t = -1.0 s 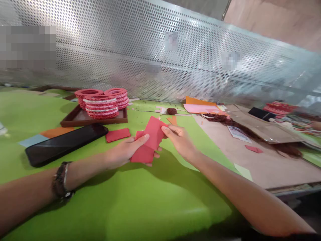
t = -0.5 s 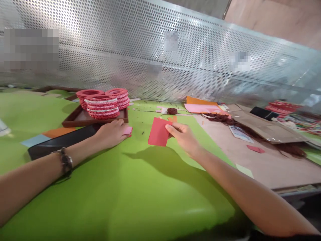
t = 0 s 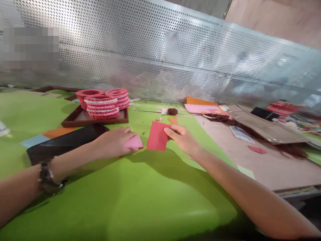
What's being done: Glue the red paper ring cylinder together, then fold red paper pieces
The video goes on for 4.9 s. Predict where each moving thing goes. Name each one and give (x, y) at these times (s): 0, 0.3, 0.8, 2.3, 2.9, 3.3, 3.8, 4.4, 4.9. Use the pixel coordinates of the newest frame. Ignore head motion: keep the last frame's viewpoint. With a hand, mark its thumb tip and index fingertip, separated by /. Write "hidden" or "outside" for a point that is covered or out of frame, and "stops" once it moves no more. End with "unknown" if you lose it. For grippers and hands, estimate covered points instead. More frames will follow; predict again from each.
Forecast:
folded red paper: (158, 136) (157, 138) (152, 139) (151, 142) (153, 143) (155, 146) (152, 149) (152, 151) (161, 140)
stack of pink and red papers: (133, 143) (132, 148) (139, 150) stops
flat red paper piece: (120, 155) (120, 160) (108, 148) stops
left hand: (138, 148)/(136, 142) (134, 157)/(137, 138) (151, 138)/(145, 145) (151, 139)/(147, 142) (144, 135)/(150, 128) (148, 133)/(142, 145) (146, 130)/(140, 144) (147, 132)/(139, 146) (147, 130)/(146, 135)
right hand: (163, 129)/(162, 135) (162, 131)/(159, 136) (156, 135)/(159, 128) (150, 146)/(151, 136) (158, 135)/(155, 138) (162, 133)/(167, 144) (162, 132)/(174, 146) (162, 133)/(171, 147) (168, 126)/(175, 141)

